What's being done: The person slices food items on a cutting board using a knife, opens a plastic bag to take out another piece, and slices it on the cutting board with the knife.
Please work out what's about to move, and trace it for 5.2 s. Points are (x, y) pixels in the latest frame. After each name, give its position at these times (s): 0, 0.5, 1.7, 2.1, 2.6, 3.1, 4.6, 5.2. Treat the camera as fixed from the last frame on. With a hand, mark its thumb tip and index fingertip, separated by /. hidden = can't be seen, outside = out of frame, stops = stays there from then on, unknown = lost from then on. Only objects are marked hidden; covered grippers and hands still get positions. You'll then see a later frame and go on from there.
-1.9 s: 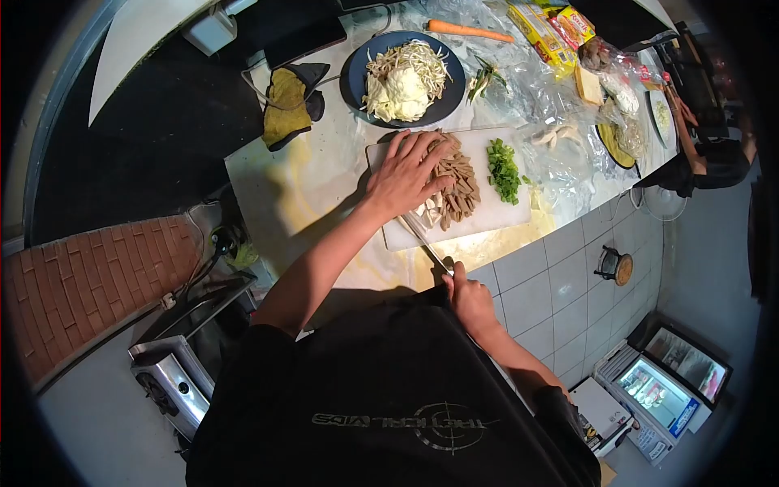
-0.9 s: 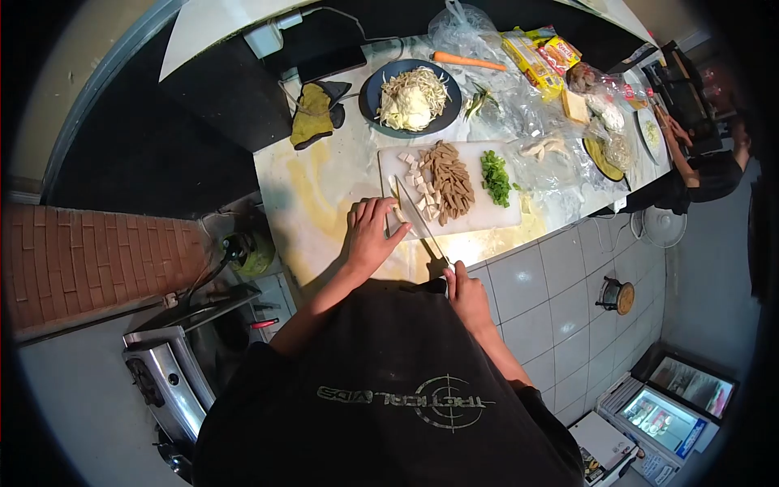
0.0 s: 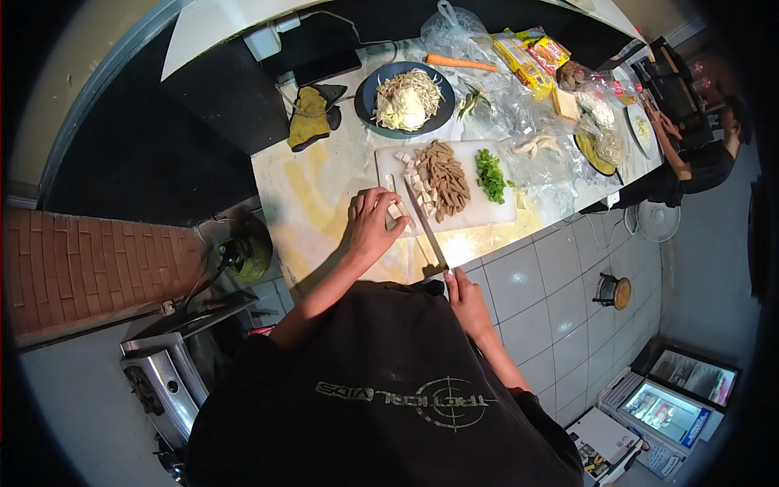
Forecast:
left hand: (404, 217)/(396, 197) (410, 214)/(403, 202) stops

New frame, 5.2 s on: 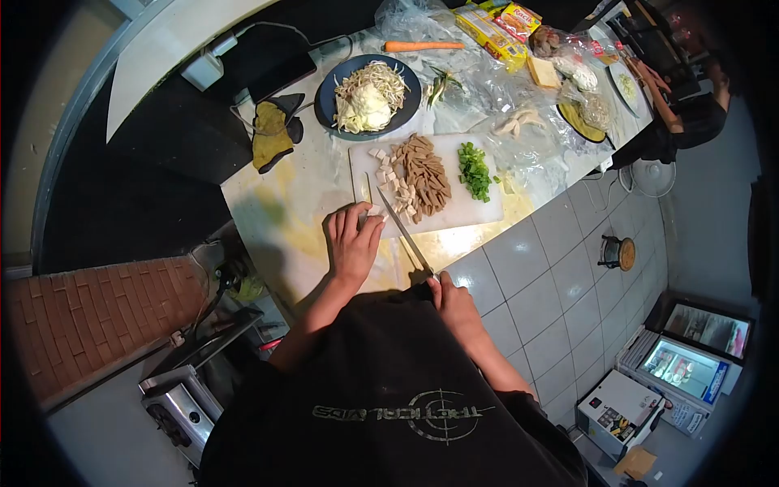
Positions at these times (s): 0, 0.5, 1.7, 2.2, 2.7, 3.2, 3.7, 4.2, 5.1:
kitchen knife: (409, 239) (416, 244) (411, 234) (406, 252) (409, 239) (405, 247) (405, 242) (401, 248) (451, 224)
pale meat strip: (376, 212) (376, 217) (368, 226) (369, 226) (371, 224) (370, 224) (372, 223) (368, 222) hidden
left hand: (380, 223)/(379, 216) (381, 225)/(375, 208) (365, 232)/(360, 217) (368, 230)/(364, 213) (372, 226)/(365, 209) (376, 224)/(366, 205) (378, 226)/(367, 205) (368, 225)/(361, 204) (372, 220)/(363, 198)
right hand: (430, 277)/(442, 281) (435, 284)/(443, 286) (428, 271)/(439, 278) (424, 282)/(438, 285) (430, 277)/(442, 283) (424, 276)/(437, 283) (426, 276)/(438, 281) (421, 280)/(434, 285) (462, 263)/(470, 270)

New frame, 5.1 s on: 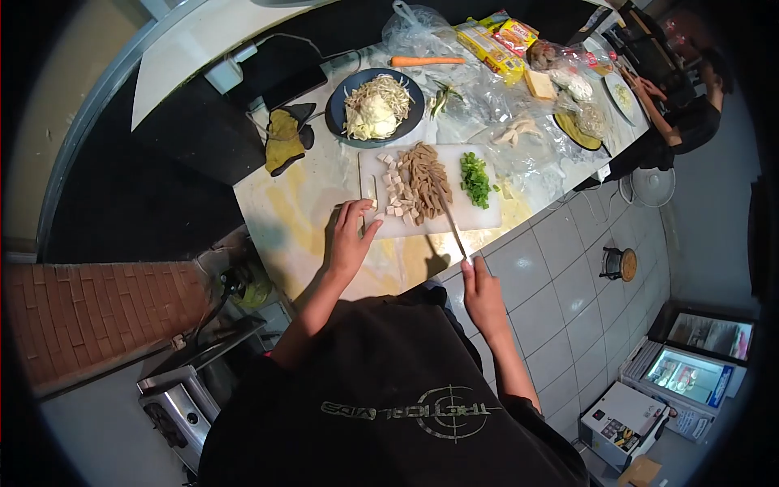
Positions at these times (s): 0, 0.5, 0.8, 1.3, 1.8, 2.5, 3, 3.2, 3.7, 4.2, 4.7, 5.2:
kitchen knife: (453, 226) (471, 209) (463, 198) (455, 184) (454, 174) (461, 171) (472, 178) stops
clear plastic bag of pale meat strips: (519, 135) (519, 135) (519, 135) (519, 135) (519, 135) (519, 135) (519, 135) (519, 135) (519, 135) (519, 149) (521, 155) (528, 166)
left hand: (378, 221)/(370, 199) (375, 208)/(372, 175) (374, 206)/(382, 172) (371, 188)/(363, 152) (366, 182)/(355, 159) (370, 200)/(367, 169) (374, 183)/(361, 162) (401, 177)/(392, 156) (494, 139)/(484, 124) (492, 158)/(491, 150) (499, 158)/(498, 150) (505, 165)/(507, 160)
right hand: (463, 261)/(471, 268) (484, 246)/(487, 252) (473, 230)/(479, 232) (469, 223)/(479, 217) (477, 209)/(480, 198) (488, 205)/(493, 194) (517, 176)/(517, 167) (543, 196)/(538, 184) (542, 201)/(538, 168) (536, 196)/(532, 160) (531, 202)/(527, 170) (530, 212)/(533, 177)

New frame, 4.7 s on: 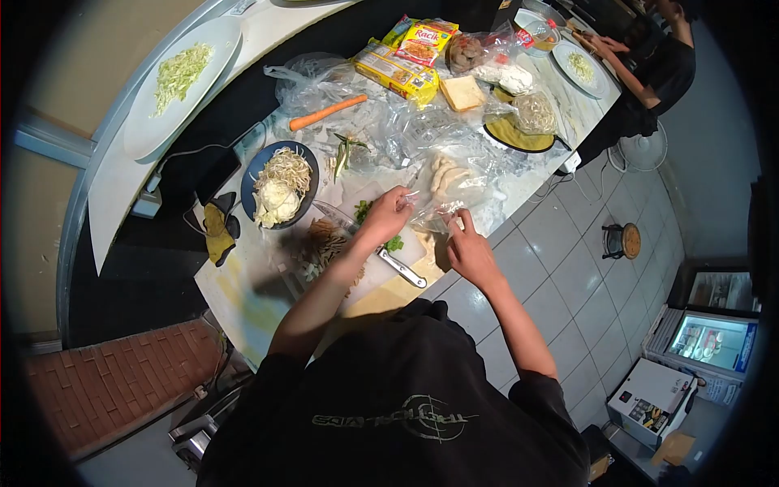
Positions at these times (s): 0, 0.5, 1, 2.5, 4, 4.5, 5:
clear plastic bag of pale meat strips: (446, 187) (455, 199) (453, 201) (428, 206) (445, 214) (444, 220) (450, 219)
left hand: (411, 205)/(411, 194) (416, 213)/(420, 205) (420, 219)/(424, 215) (422, 235)/(419, 229) (426, 207)/(435, 211) (426, 216)/(433, 216) (426, 207)/(436, 209)
right hand: (455, 246)/(443, 213) (456, 257)/(450, 220) (448, 261)/(448, 224) (445, 243)/(433, 213) (454, 257)/(441, 222) (456, 264)/(442, 239) (458, 269)/(443, 245)

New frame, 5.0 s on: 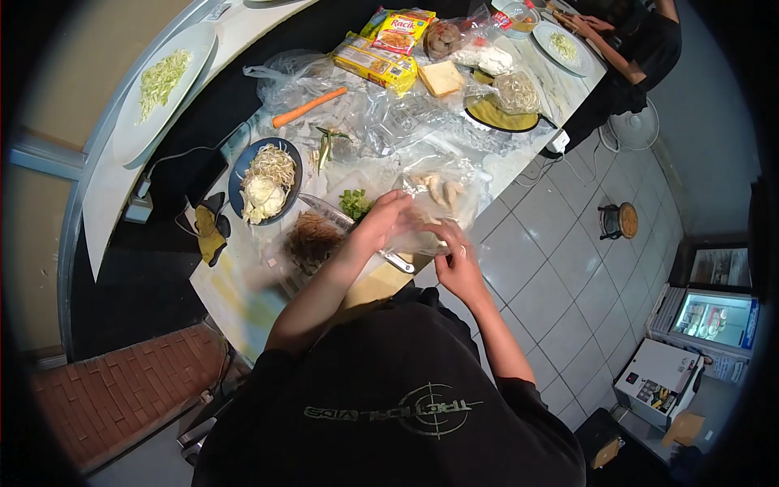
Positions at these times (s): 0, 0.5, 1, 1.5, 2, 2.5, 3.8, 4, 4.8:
clear plastic bag of pale meat strips: (435, 202) (442, 210) (438, 207) (437, 207) (435, 201) (435, 200) (439, 175) (423, 162) (402, 89)
curved pale meat strip: hidden hidden hidden hidden hidden hidden (496, 201) (525, 220) (491, 250)
left hand: (410, 192)/(420, 194) (426, 213)/(434, 214) (413, 200)/(422, 199) (424, 209)/(427, 211) (427, 209)/(421, 198) (416, 172)/(400, 155) (420, 147)/(423, 152) (416, 124)/(419, 128) (381, 91)/(356, 76)
right hand: (444, 252)/(427, 227) (443, 263)/(427, 235) (451, 263)/(432, 238) (463, 257)/(444, 237) (442, 235)/(440, 223) (452, 235)/(448, 227) (507, 208)/(513, 201) (539, 225)/(544, 218) (507, 253)/(511, 247)

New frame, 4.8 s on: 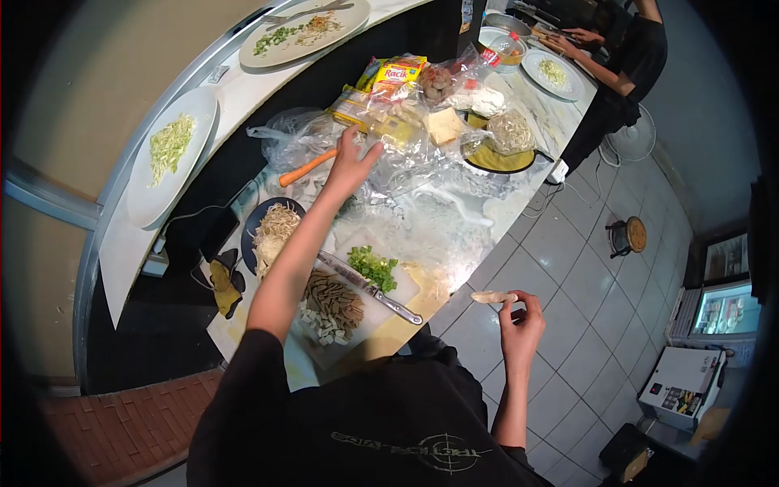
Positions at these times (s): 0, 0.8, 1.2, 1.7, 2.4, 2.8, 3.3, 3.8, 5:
clear plastic bag of pale meat strips: (399, 144) (370, 152) stops
curved pale meat strip: (493, 297) (364, 318) (332, 364) (316, 359) (310, 357) stops
left hand: (378, 149)/(354, 134) (264, 351)/(257, 343) (284, 337)/(274, 324) (290, 312)/(282, 296) (294, 353)/(282, 346) (313, 361)/(299, 352) (311, 357)/(295, 346) (303, 356)/(288, 347) (298, 356)/(286, 348)
right hand: (509, 298)/(513, 291) (383, 310)/(381, 310) (350, 358)/(358, 354) (334, 356)/(345, 353) (333, 357)/(338, 350) (343, 363)/(347, 350) (413, 291)/(414, 278) (407, 311)/(409, 297) (379, 319)/(390, 313)

